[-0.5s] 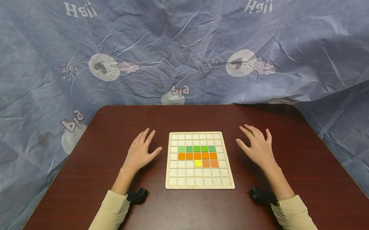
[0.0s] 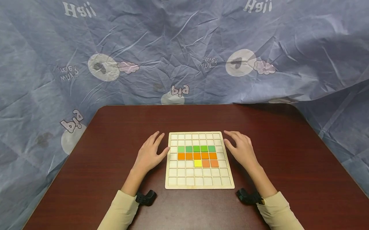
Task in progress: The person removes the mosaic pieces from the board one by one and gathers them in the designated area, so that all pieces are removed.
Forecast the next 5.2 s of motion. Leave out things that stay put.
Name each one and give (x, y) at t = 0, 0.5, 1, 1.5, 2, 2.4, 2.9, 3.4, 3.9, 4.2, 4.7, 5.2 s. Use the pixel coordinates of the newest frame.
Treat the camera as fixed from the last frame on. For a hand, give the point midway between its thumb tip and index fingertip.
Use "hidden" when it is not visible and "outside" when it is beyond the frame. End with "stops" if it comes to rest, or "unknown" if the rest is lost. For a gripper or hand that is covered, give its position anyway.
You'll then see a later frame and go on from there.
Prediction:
mint green square tile: (212, 149) (212, 149) (212, 149) (212, 149) (212, 149) (212, 148) (212, 149) (213, 149) (213, 148) (217, 146) (233, 145) (237, 147)
left hand: (170, 141) (177, 147) (181, 152) stops
right hand: (229, 136) (220, 142) (219, 145) (218, 146) (215, 148) (216, 149) (216, 149) (216, 149) (217, 147) (221, 145) (237, 144) (241, 146)

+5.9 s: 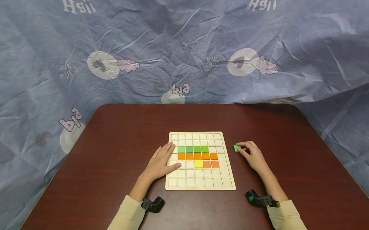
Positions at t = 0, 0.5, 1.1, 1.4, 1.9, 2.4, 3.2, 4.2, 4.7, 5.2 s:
right hand: (241, 147) (241, 147) (242, 147) (243, 146) (236, 142) (213, 144) (209, 147) stops

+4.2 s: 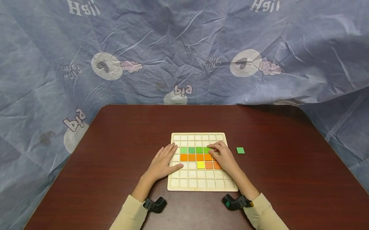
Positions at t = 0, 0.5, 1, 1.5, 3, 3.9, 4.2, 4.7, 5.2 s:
lime green square tile: (207, 150) (207, 150) (208, 150) (208, 150) (249, 146) stops
right hand: (212, 149) (212, 150) (212, 150) (212, 150) (253, 144) (254, 148) stops

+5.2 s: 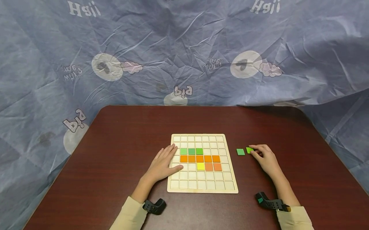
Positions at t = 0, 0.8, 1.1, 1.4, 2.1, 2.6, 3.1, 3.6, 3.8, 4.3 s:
right hand: (255, 149) (256, 146) (250, 145) (233, 144) (205, 147) (204, 150) stops

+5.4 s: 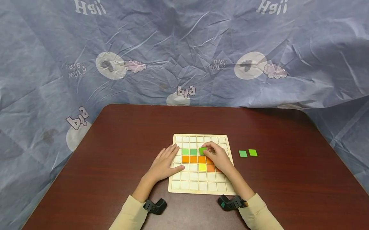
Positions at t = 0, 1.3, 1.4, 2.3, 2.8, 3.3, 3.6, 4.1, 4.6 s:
lime green square tile: (203, 151) (259, 149) (261, 150) stops
right hand: (207, 150) (264, 146) (265, 147) (267, 149) (267, 149) (267, 149) (267, 149) (267, 148) (235, 143)

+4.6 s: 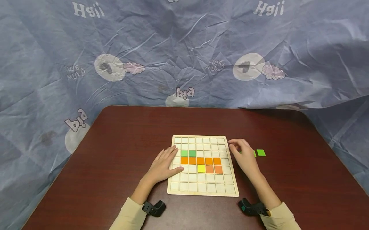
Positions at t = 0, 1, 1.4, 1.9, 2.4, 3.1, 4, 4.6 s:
mint green square tile: (193, 153) (193, 153) (193, 153) (193, 153) (193, 153) (194, 152) (239, 143) (269, 146)
right hand: (234, 144) (195, 153) (195, 153) (195, 153) (195, 153) (196, 152) (242, 141) (274, 143)

